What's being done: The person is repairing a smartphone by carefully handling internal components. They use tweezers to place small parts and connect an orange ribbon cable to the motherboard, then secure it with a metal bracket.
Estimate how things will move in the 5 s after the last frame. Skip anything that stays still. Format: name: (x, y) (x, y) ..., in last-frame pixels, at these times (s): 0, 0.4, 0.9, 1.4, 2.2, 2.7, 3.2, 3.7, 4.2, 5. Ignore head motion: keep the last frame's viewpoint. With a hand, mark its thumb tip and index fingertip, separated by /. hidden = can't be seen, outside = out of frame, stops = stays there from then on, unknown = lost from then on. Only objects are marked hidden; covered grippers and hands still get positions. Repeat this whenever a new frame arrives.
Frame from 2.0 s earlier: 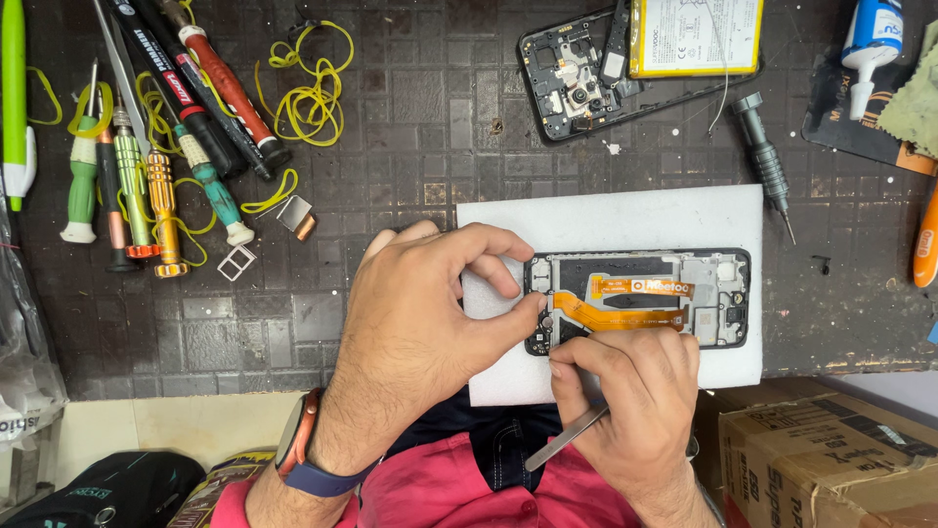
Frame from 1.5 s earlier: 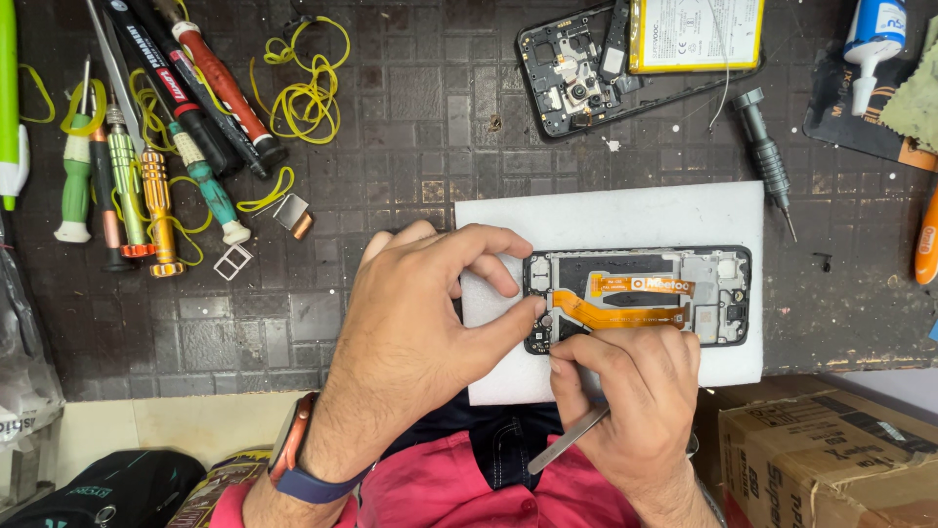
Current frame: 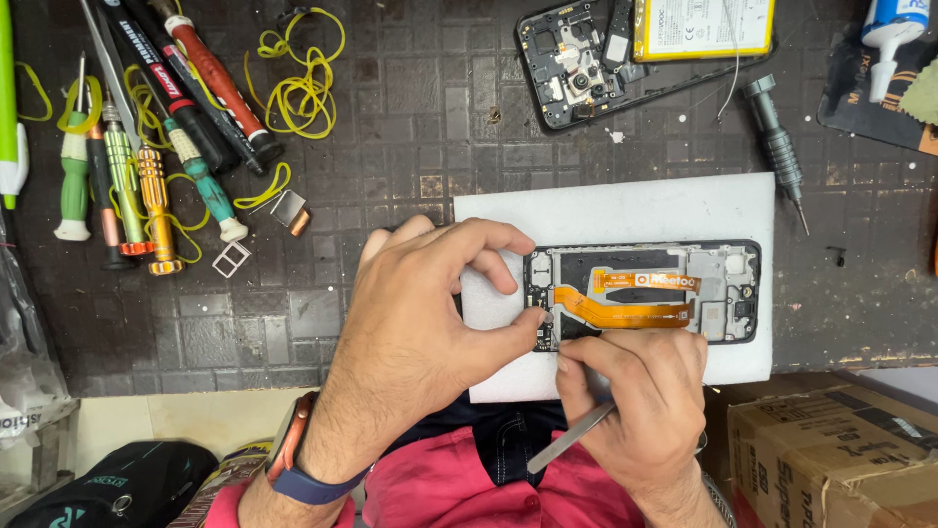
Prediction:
thin black antenna cable: (557, 336) (557, 338) (558, 339) (557, 339) (558, 339) (555, 346) (553, 354) (552, 354) (563, 353) (561, 357)
right hand: (565, 353)/(575, 343) (576, 347)/(583, 342) (577, 346)/(583, 339) (575, 346)/(581, 340) (576, 350)/(582, 344) (567, 359)/(577, 353) (557, 365)/(571, 364) (556, 364)/(570, 363) (575, 359)/(590, 357) (570, 370)/(582, 368)

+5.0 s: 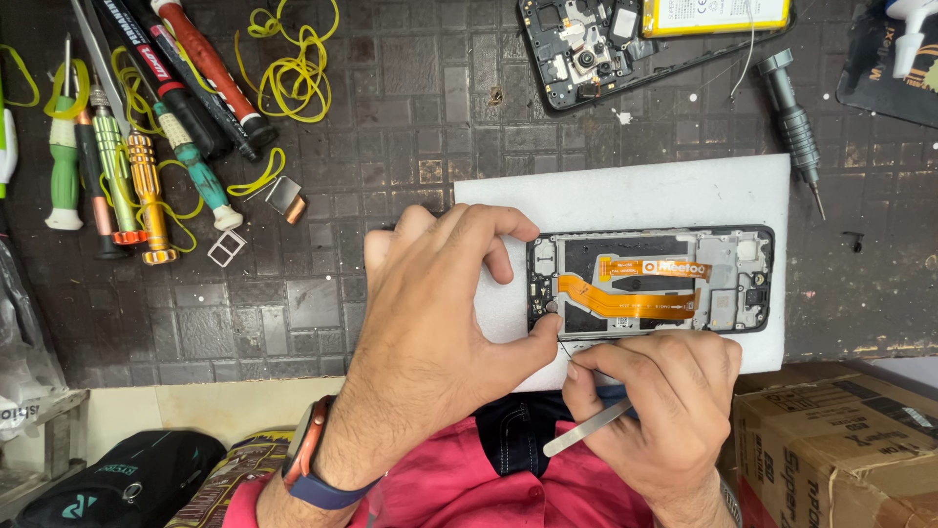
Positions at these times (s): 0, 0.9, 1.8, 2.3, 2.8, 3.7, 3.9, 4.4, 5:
metal tweezers: (596, 422) (612, 414) (838, 439) (748, 437) (717, 390) (706, 386) (703, 392) (704, 380) (706, 380)
thin black antenna cable: (566, 351) (587, 337) (644, 337) (644, 337) (644, 337) hidden hidden (731, 353) (740, 353)
left hand: (545, 324)/(529, 237) (545, 340)/(526, 238) (548, 339)/(533, 239) (547, 346)/(530, 238) (547, 348)/(531, 237) (546, 348)/(531, 235) (546, 347)/(531, 236) (542, 331)/(535, 237) (549, 315)/(531, 243)
right hand: (575, 362)/(588, 362) (601, 351)/(615, 348) (798, 398)/(824, 384) (681, 418)/(710, 391) (617, 341)/(642, 335) (609, 335)/(629, 327) (597, 337)/(627, 330) (591, 332)/(617, 322) (591, 330)/(614, 325)

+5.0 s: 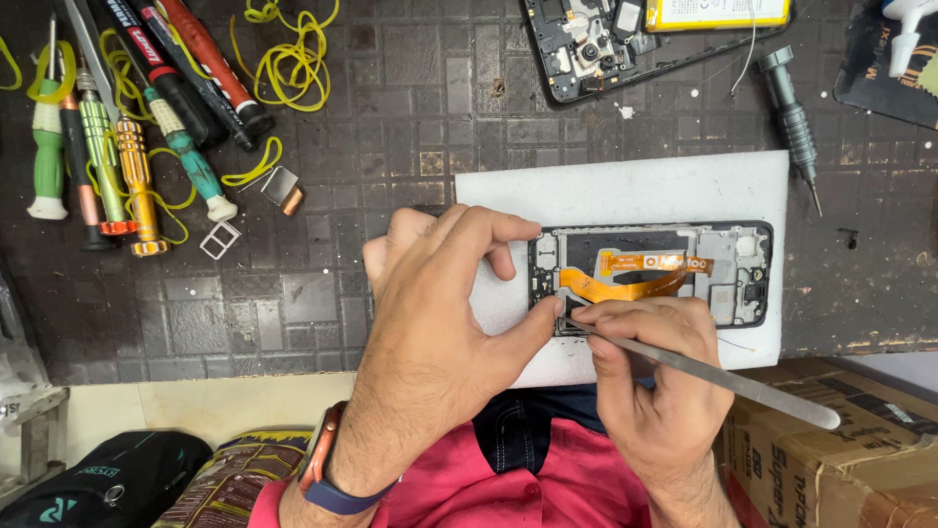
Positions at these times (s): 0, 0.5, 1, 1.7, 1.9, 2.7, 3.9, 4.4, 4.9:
metal tweezers: (703, 373) (692, 394) (696, 343) (698, 357) (700, 361) (629, 404) (752, 377) (775, 377) (879, 449)
thin black antenna cable: (737, 346) (731, 341) hidden hidden hidden (646, 342) (658, 344) (659, 331) (647, 326)
left hand: (549, 309)/(532, 237) (547, 309)/(530, 237) (548, 308)/(531, 239) (546, 321)/(529, 239) (545, 322)/(529, 238) (556, 335)/(527, 237) stops
right hand: (589, 325)/(613, 319) (585, 325)/(599, 322) (580, 318)/(590, 312) (583, 324)/(596, 325) (580, 329)/(595, 326) (660, 373)/(650, 344) (735, 357)/(764, 360) (752, 324)/(772, 339) (756, 386)/(769, 385)

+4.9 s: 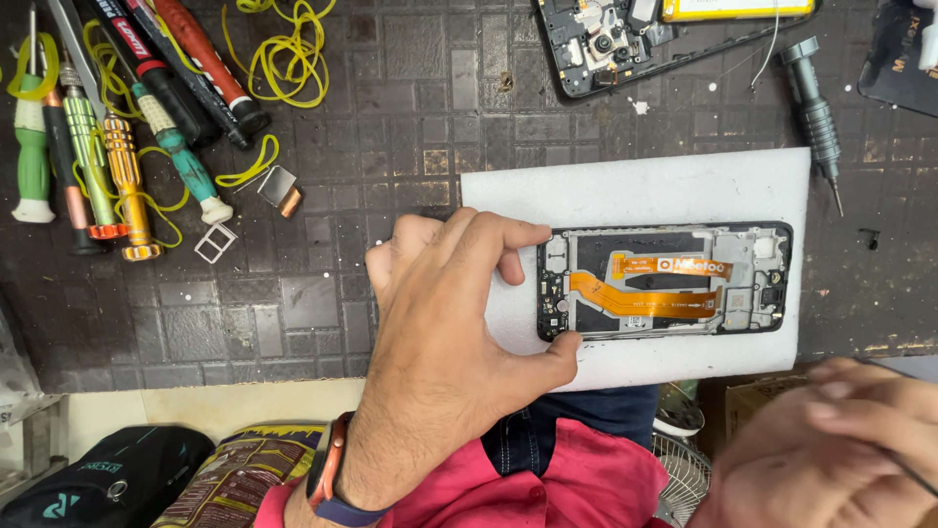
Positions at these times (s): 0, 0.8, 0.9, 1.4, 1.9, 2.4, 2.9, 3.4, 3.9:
metal tweezers: (901, 463) (729, 418) (730, 416) (725, 412) (720, 412) (698, 412) (740, 427) (739, 418) (746, 415)
thin black antenna cable: (660, 334) (650, 331) (649, 331) (655, 331) (655, 331) (651, 330) (654, 331) (633, 330) (651, 333)
left hand: (565, 343)/(540, 241) (563, 341)/(536, 240) (563, 339)/(537, 239) (556, 334)/(540, 240) (552, 329)/(543, 238) (551, 326)/(542, 243) (560, 334)/(541, 243) stops
right hand: (771, 394)/(785, 393) (617, 346)/(634, 340) (617, 343)/(629, 339) (613, 344)/(630, 341) (607, 344)/(621, 343) (598, 339)/(605, 341) (622, 342)/(637, 347) (615, 339)/(628, 340) (636, 361)/(636, 348)

